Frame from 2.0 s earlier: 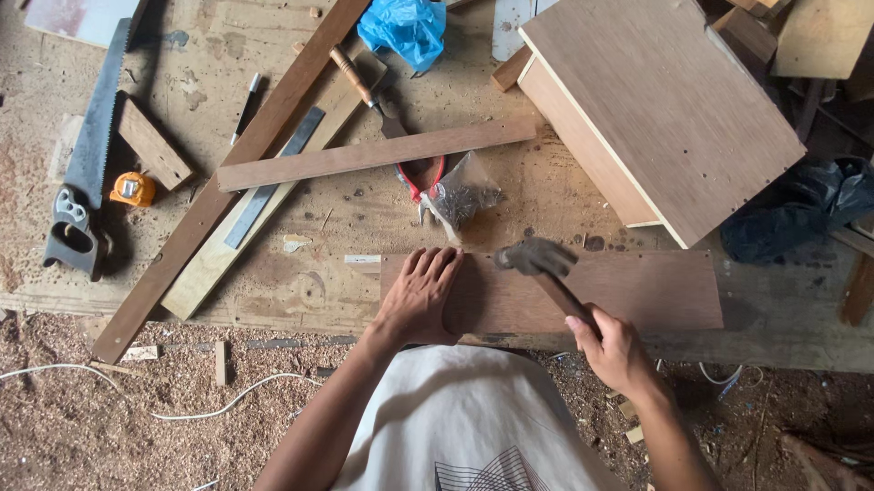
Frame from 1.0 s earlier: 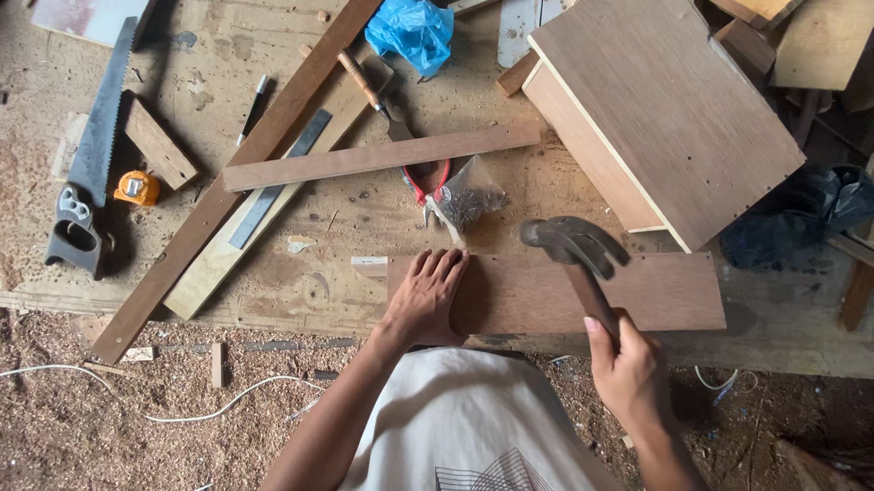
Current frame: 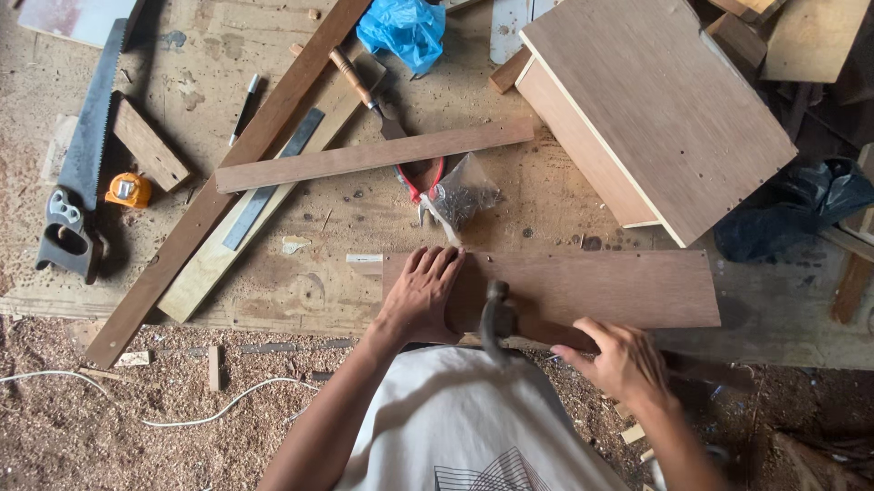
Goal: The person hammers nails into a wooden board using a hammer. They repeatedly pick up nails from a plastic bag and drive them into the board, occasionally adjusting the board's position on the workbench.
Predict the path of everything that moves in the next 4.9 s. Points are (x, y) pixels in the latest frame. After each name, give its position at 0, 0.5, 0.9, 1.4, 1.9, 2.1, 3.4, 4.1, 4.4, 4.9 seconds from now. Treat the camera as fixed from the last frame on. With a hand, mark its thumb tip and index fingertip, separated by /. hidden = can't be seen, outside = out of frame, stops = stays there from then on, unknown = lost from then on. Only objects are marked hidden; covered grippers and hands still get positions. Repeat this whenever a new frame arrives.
claw hammer with wooden handle: (580, 341) (599, 310) (599, 325) (596, 306) (564, 305) (565, 303) (535, 308) (521, 331) (511, 330) (525, 337)
wide plywood board with nails: (550, 289) (549, 290) (551, 289) (539, 299) (526, 305) (533, 302) (547, 279) (543, 290) stops
left hand: (457, 335)/(459, 248) (457, 333)/(459, 248) (454, 335)/(459, 249) (436, 333)/(452, 249) (441, 349)/(439, 253) (456, 344)/(440, 251) (459, 235)/(459, 212) (472, 240)/(467, 219) (469, 239)/(465, 226) (465, 241)/(456, 245)
right hand: (560, 353)/(578, 327) (569, 312)/(592, 290) (562, 334)/(585, 308) (555, 305)/(579, 287) (538, 299)/(551, 273) (538, 299)/(550, 272) (541, 353)/(516, 304) (542, 344)/(518, 351) (502, 351)/(496, 335) (505, 340)/(516, 343)

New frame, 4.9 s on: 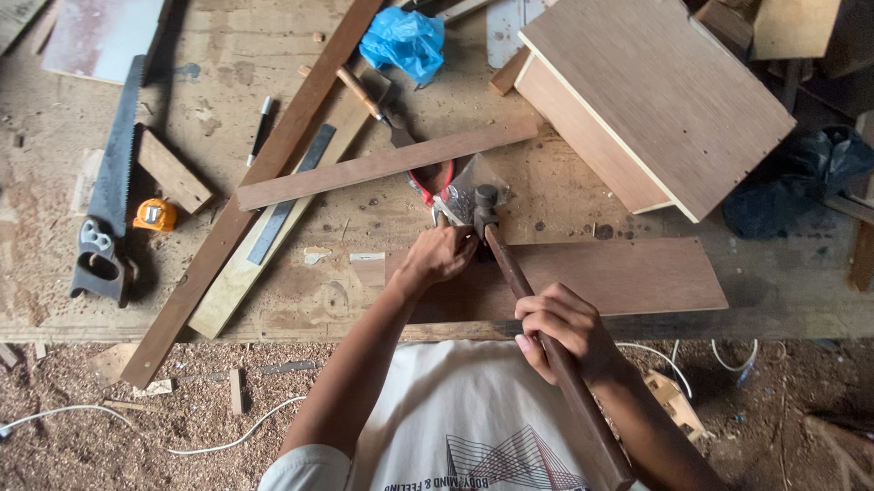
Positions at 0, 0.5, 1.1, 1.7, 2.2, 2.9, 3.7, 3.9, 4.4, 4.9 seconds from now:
claw hammer with wooden handle: (541, 325) (547, 302) (548, 280) (542, 267) (533, 209) (570, 292) (555, 331) (559, 319) (542, 258) (545, 284)
wide plywood board with nails: (554, 278) (556, 284) (554, 276) (547, 288) (541, 291) (542, 295) (553, 303) stops
left hand: (474, 239)/(464, 245) (468, 243)/(471, 222) (487, 287)/(458, 234) (484, 351)/(458, 256) (485, 350)/(457, 257) (488, 338)/(461, 270) (477, 244)/(467, 234) (468, 238)/(467, 230) (407, 214)/(400, 218) (455, 227)/(447, 228)
right hand: (522, 329)/(533, 331) (524, 289)/(529, 293) (528, 249)/(521, 268) (525, 235)/(517, 261) (507, 185)/(504, 216) (567, 268)/(555, 286) (542, 317)/(543, 319) (552, 308)/(547, 306) (745, 308)/(627, 263) (515, 288)/(525, 267)

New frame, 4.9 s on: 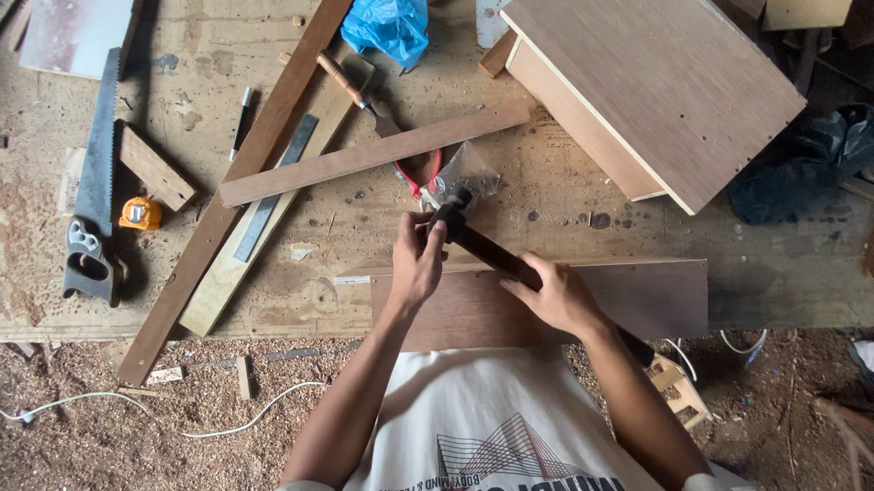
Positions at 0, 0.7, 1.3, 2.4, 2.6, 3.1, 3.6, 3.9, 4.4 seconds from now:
claw hammer with wooden handle: (535, 280) (527, 275) (552, 267) (530, 289) (555, 289) (545, 286) (539, 281) (553, 292) (580, 323)
wide plywood board with nails: (539, 306) (542, 297) (539, 291) stops
left hand: (441, 222)/(434, 222) (481, 310)/(455, 233) (447, 338)/(451, 249) (448, 330)/(452, 244) (449, 330)/(452, 245) (448, 329)/(452, 247) (447, 333)/(454, 252) stops
right hand: (504, 283)/(516, 261) (501, 261)/(514, 260) (530, 259)/(532, 264) (512, 285)/(522, 285) (543, 287)/(549, 286) (530, 283)/(537, 291) (522, 278)/(534, 287) (537, 289)/(548, 291) (529, 315)/(540, 298)

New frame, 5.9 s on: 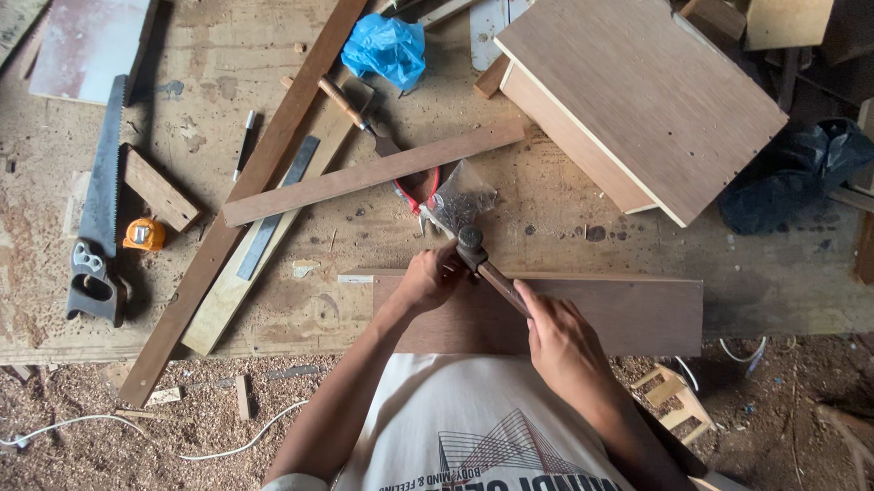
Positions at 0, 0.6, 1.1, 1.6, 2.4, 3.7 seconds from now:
claw hammer with wooden handle: (544, 319) (533, 328) (538, 327) (524, 327) (527, 362) (539, 342)
wide plywood board with nails: (537, 315) (536, 313) (539, 317) (546, 289) (536, 285) (536, 289)
left hand: (461, 273)/(467, 253) (462, 337)/(452, 248) (431, 362)/(454, 268) (449, 356)/(448, 260) (446, 356)/(449, 261) (443, 355)/(455, 255)
right hand: (532, 323)/(524, 282) (527, 336)/(531, 295) (530, 330)/(535, 292) (517, 332)/(521, 294) (503, 333)/(509, 298) (499, 309)/(502, 256)

